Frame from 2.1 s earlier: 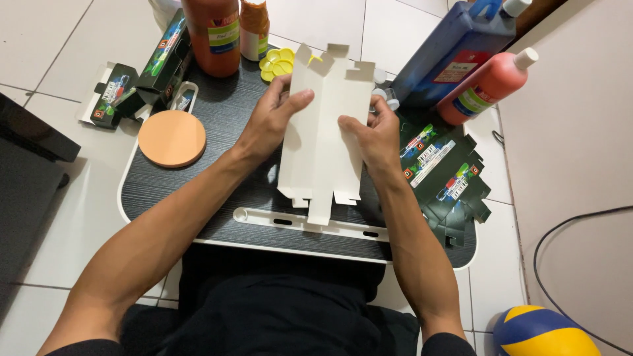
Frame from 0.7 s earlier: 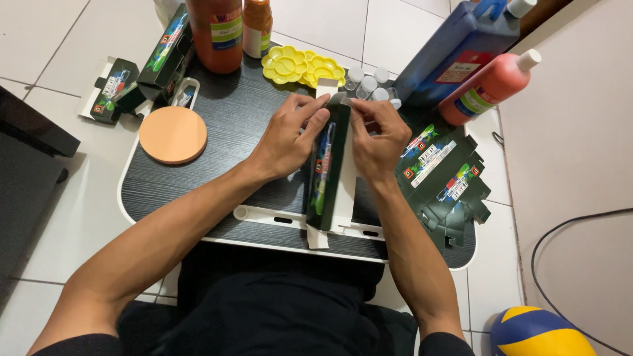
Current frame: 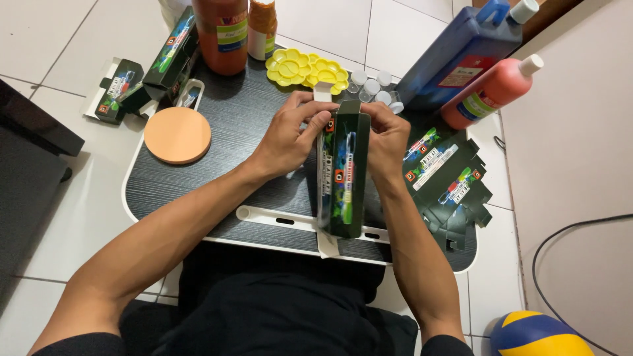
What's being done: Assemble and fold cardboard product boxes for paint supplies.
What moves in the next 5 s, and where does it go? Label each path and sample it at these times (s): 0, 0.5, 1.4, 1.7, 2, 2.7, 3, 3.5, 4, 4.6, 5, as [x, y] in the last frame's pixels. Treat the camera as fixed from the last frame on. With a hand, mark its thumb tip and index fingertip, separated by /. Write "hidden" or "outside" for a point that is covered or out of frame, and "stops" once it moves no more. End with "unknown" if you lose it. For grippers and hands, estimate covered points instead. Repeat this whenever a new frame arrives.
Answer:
dark green printed cardboard box: [342, 172] [338, 167] [326, 168] [321, 169] [326, 174] [335, 172] [335, 174] [344, 176] [349, 168] [344, 166] [350, 172]
left hand: [326, 111]/[336, 102] [327, 109]/[337, 96] [319, 101]/[334, 98] [336, 117]/[334, 96] [336, 120]/[333, 102] [327, 109]/[324, 111] [327, 109]/[323, 109] [330, 110]/[328, 80] [328, 103]/[332, 93] [323, 103]/[324, 103] [327, 117]/[326, 112]
right hand: [348, 114]/[349, 104] [361, 105]/[359, 103] [357, 106]/[354, 100] [349, 107]/[347, 100] [342, 113]/[341, 105] [336, 123]/[336, 123] [333, 121]/[333, 124] [340, 120]/[344, 108] [356, 113]/[347, 125] [344, 119]/[345, 115] [343, 121]/[346, 120]

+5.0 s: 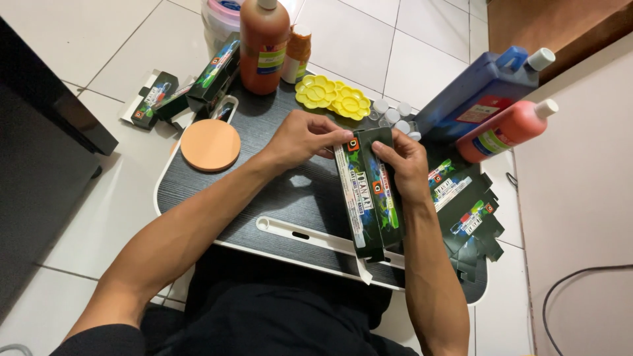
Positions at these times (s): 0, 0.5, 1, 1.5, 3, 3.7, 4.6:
dark green printed cardboard box: [368, 191] [370, 190] [381, 178] [381, 151] [383, 119] [379, 125] [367, 124]
left hand: [352, 138]/[349, 134] [350, 152]/[347, 138] [354, 154]/[350, 130] [364, 165]/[359, 136] [354, 180]/[365, 180] [370, 134]/[360, 126] [369, 139]/[346, 129]
right hand: [366, 143]/[369, 143] [367, 151]/[370, 137] [381, 136]/[384, 127] [385, 169]/[368, 179] [356, 176]/[359, 181] [359, 182]/[362, 183] [351, 186]/[347, 193]

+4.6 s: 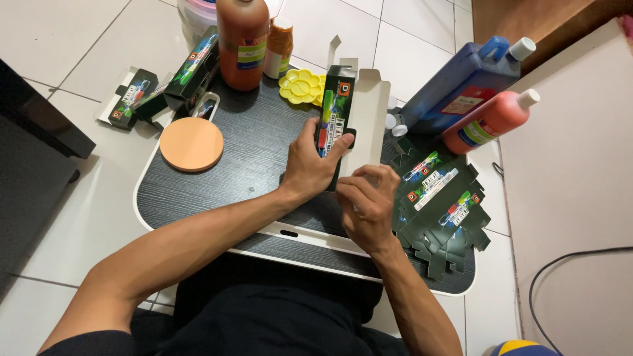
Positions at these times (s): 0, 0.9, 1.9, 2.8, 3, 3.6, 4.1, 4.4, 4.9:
dark green printed cardboard box: [350, 121] [343, 124] [345, 148] [336, 148] [334, 157] [337, 159] [337, 158] [339, 158] [343, 154]
left hand: [353, 136]/[330, 126] [345, 114]/[331, 114] [352, 159]/[336, 138] [319, 174]/[322, 173] [326, 169]/[325, 161] [337, 177]/[331, 173] stops
right hand: [336, 185]/[333, 191] [349, 182]/[351, 187] [351, 148]/[351, 148] [350, 171]/[350, 180] [344, 178]/[346, 186] [335, 177]/[339, 187] [337, 177]/[333, 178] [339, 176]/[336, 174] [338, 173]/[335, 169]

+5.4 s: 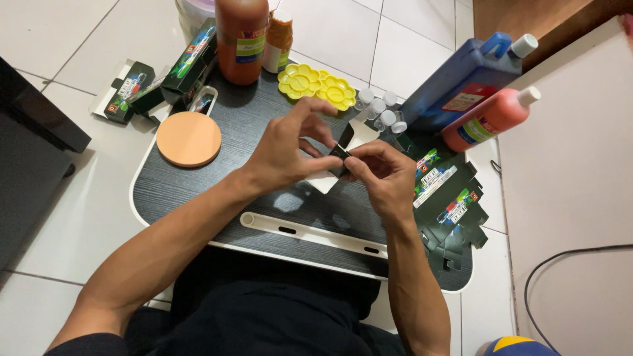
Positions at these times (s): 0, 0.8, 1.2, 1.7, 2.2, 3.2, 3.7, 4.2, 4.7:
dark green printed cardboard box: [346, 150] [366, 123] [364, 140] [366, 149] [364, 130] [359, 111] [356, 117] [342, 142] [329, 145]
left hand: [344, 164]/[336, 110] [340, 142]/[337, 102] [337, 139]/[342, 105] [343, 143]/[344, 119] [344, 146]/[334, 106] [334, 145]/[328, 131] [320, 127]/[305, 106] [305, 152]/[296, 128] [286, 145]/[287, 121]
right hand: [344, 159]/[348, 150] [353, 129]/[354, 117] [377, 111]/[375, 117] [365, 107]/[375, 84] [376, 106]/[389, 98] [331, 134]/[327, 135] [414, 124]/[415, 124] [381, 157]/[386, 144] [369, 163]/[392, 131]

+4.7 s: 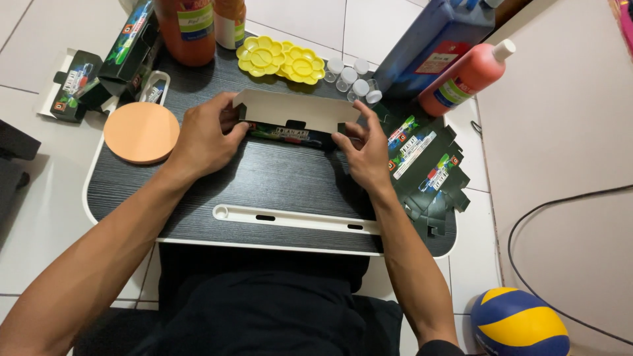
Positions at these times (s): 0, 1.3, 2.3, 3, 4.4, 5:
left hand: [246, 127]/[243, 100] [249, 126]/[246, 99] [249, 111]/[248, 102] [252, 106]/[243, 93] [258, 113]/[255, 93] [258, 113]/[258, 98]
right hand: [339, 137]/[360, 100] [336, 135]/[361, 95] [338, 119]/[345, 108] [337, 120]/[342, 116] [336, 127]/[337, 109] [306, 129]/[333, 110]

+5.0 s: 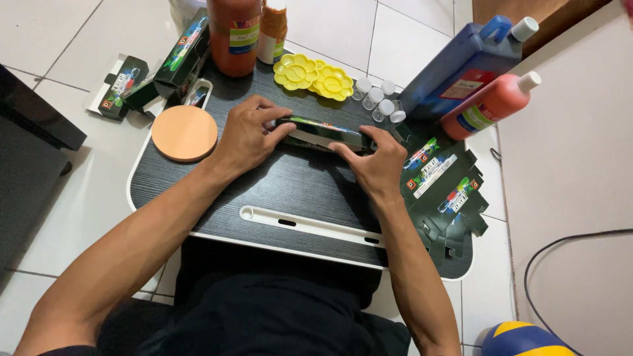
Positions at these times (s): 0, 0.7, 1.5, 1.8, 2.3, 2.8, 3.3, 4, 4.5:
dark green printed cardboard box: [323, 135] [324, 137] [325, 139] [323, 141] [321, 140] [324, 141] [319, 138] [303, 104] [119, 97]
left hand: [290, 124]/[291, 110] [291, 129]/[294, 111] [287, 131]/[292, 115] [289, 138]/[292, 118] [294, 145]/[293, 123] [293, 152]/[292, 127] [308, 147]/[310, 133] [281, 122]/[280, 81] [103, 99]/[93, 103]
right hand: [334, 143]/[361, 126] [358, 144]/[360, 129] [362, 148]/[365, 133] [362, 148]/[366, 132] [361, 146]/[364, 130] [362, 145]/[363, 129] [354, 140]/[358, 124] [366, 141]/[373, 126] [352, 145]/[357, 132]

